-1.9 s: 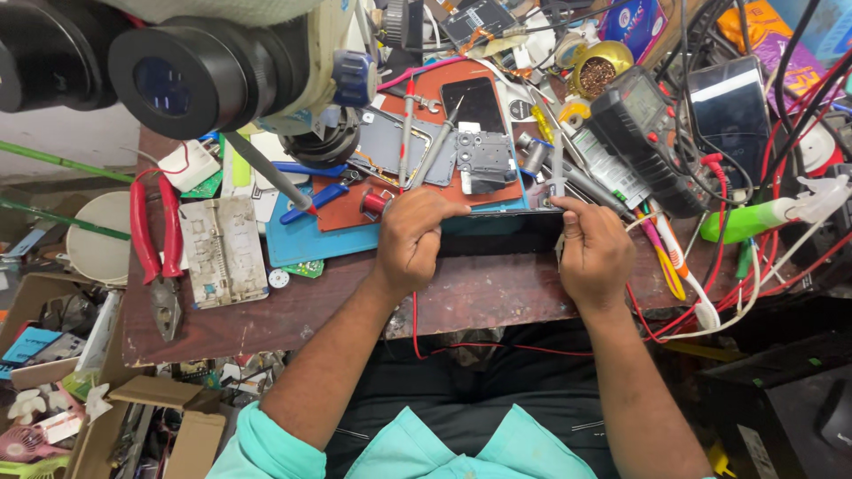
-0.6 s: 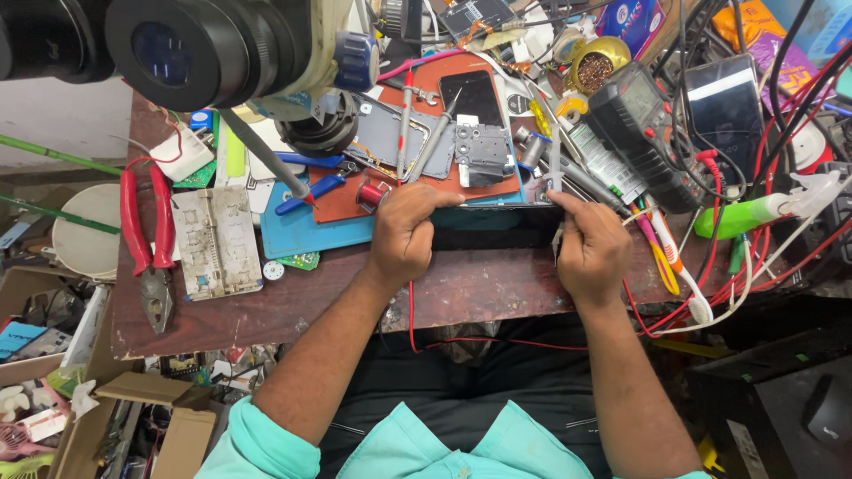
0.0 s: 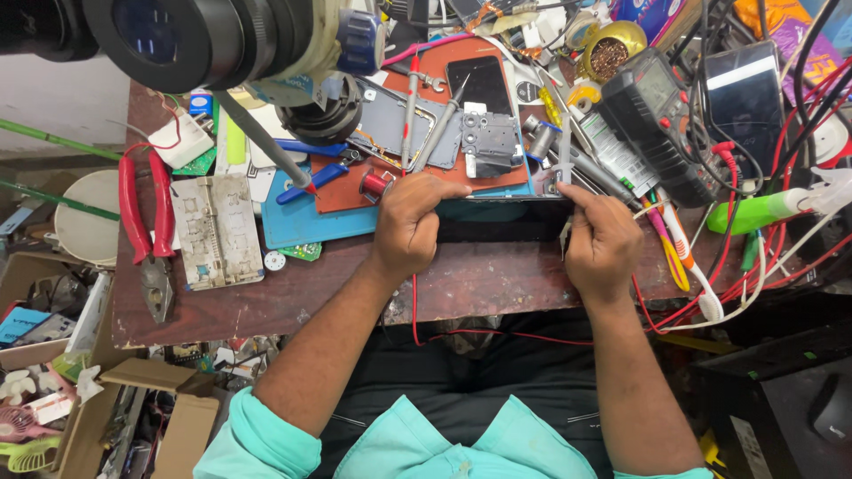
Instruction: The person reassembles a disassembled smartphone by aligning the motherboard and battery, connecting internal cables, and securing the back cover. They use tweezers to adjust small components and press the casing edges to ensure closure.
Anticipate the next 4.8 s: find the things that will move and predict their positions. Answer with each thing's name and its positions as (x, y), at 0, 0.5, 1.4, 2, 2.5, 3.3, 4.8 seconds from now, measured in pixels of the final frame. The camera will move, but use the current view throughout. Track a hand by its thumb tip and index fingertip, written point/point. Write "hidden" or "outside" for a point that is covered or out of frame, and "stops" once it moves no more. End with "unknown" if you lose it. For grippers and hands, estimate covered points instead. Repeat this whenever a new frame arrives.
right hand: (578, 202)/(564, 184) (578, 201)/(565, 184) (579, 201)/(565, 186) (578, 203)/(566, 186) (579, 203)/(566, 186) (560, 210)/(565, 189) (679, 243)/(690, 222)

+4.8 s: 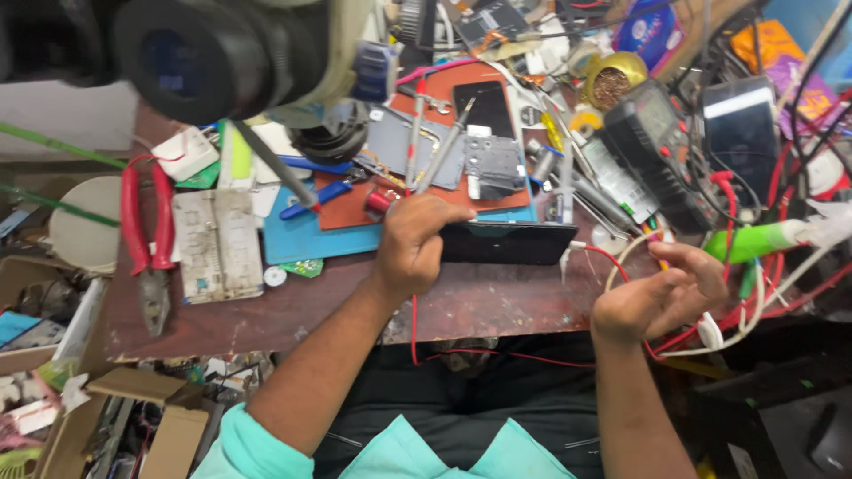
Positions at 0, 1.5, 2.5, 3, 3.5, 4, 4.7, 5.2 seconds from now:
right hand: (681, 273)/(692, 251) (551, 241)/(559, 223) (556, 238)/(561, 226) (559, 238)/(562, 228) (559, 239)/(563, 228) (548, 242)/(562, 231) stops

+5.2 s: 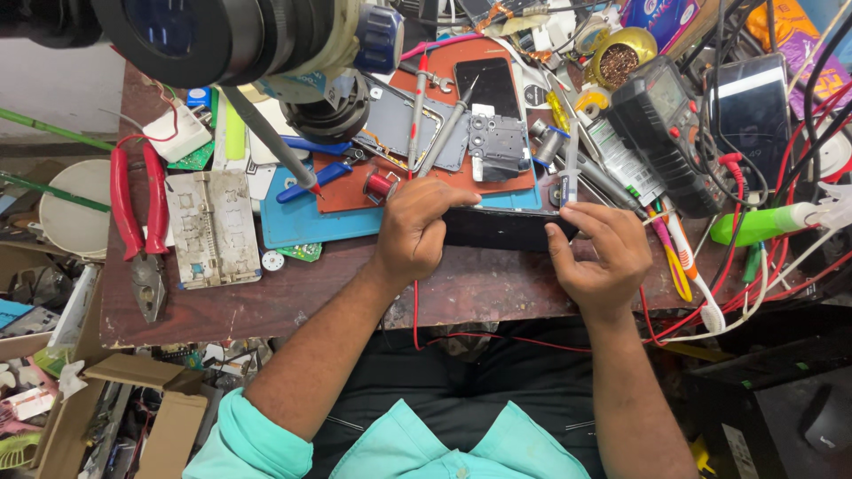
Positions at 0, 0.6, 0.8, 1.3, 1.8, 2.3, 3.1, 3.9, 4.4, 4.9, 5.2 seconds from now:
long metal tweezers: (578, 120) (578, 120) (578, 120) (578, 120) (578, 120) (578, 120) (578, 120) (578, 120) (578, 120) (573, 123) (590, 139)
left hand: (436, 223)/(468, 200) (439, 214)/(467, 193) (440, 213)/(467, 195) (438, 213)/(468, 194) (438, 213)/(468, 194) (439, 213)/(468, 195) (448, 216)/(482, 193) (433, 211)/(471, 178) (473, 242)/(481, 197) (479, 255)/(464, 234) (479, 251)/(462, 233)
right hand: (553, 224)/(566, 212) (570, 214)/(572, 190) (569, 214)/(575, 187) (567, 214)/(573, 194) (566, 214)/(567, 203) (562, 217)/(568, 197) (551, 206)/(548, 199) (559, 194)/(563, 184) (673, 183)/(683, 164) (579, 146)/(597, 146) (617, 185)/(630, 161)

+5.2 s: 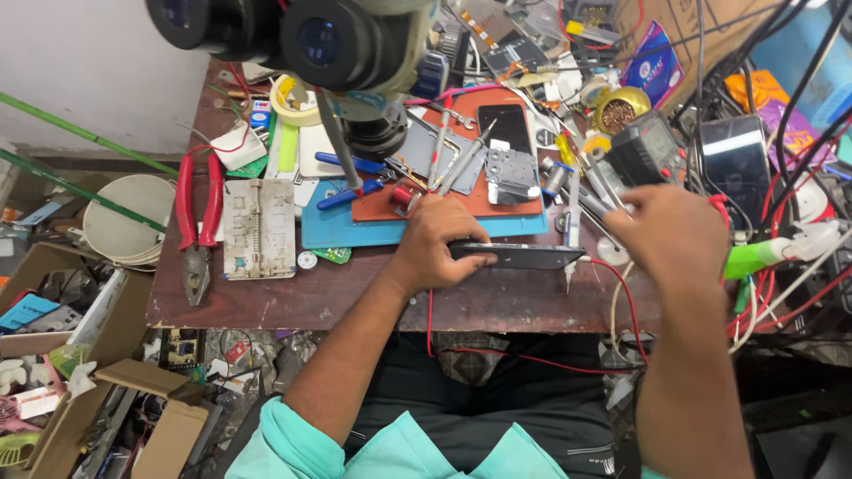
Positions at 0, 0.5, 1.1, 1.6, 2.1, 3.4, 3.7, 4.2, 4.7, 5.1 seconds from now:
long metal tweezers: (594, 177) (601, 203) (593, 207) (591, 219) (591, 217) (587, 213) (590, 216) stops
right hand: (617, 215)/(628, 195) (573, 221)/(570, 209) (561, 223)/(561, 212) (551, 227)/(570, 217) (546, 228)/(564, 218) (539, 226)/(557, 216) (541, 227)/(560, 221) stops

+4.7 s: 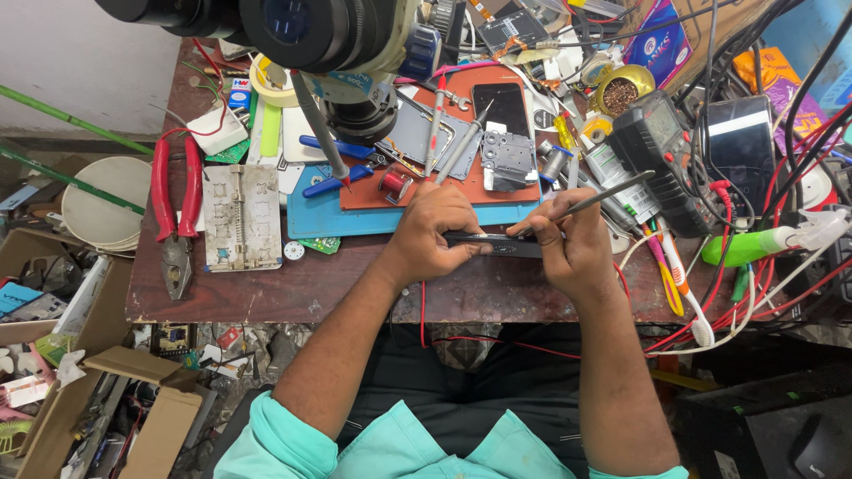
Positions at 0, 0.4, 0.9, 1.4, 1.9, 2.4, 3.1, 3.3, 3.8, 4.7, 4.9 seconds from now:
long metal tweezers: (587, 204) (590, 204) (591, 202) (588, 202) (585, 202) (585, 202) (584, 201) (580, 199) (558, 202) stops
right hand: (535, 215)/(556, 210) (535, 217)/(557, 212) (537, 215)/(558, 212) (535, 215)/(555, 211) (532, 215)/(554, 210) (533, 215)/(555, 209) (533, 216)/(554, 209) (527, 215)/(547, 207) (522, 210)/(539, 205) stops

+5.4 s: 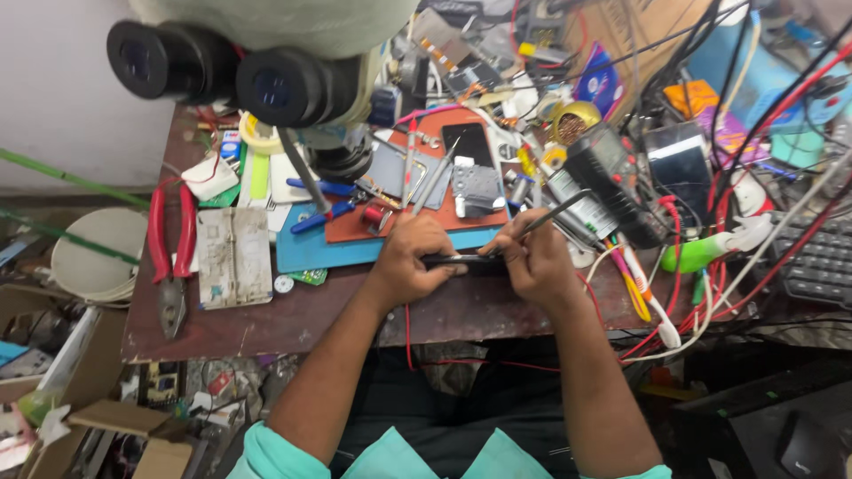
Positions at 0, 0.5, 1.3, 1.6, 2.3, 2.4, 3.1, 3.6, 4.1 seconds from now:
long metal tweezers: (542, 221) (546, 220) (547, 220) (545, 219) (525, 222) stops

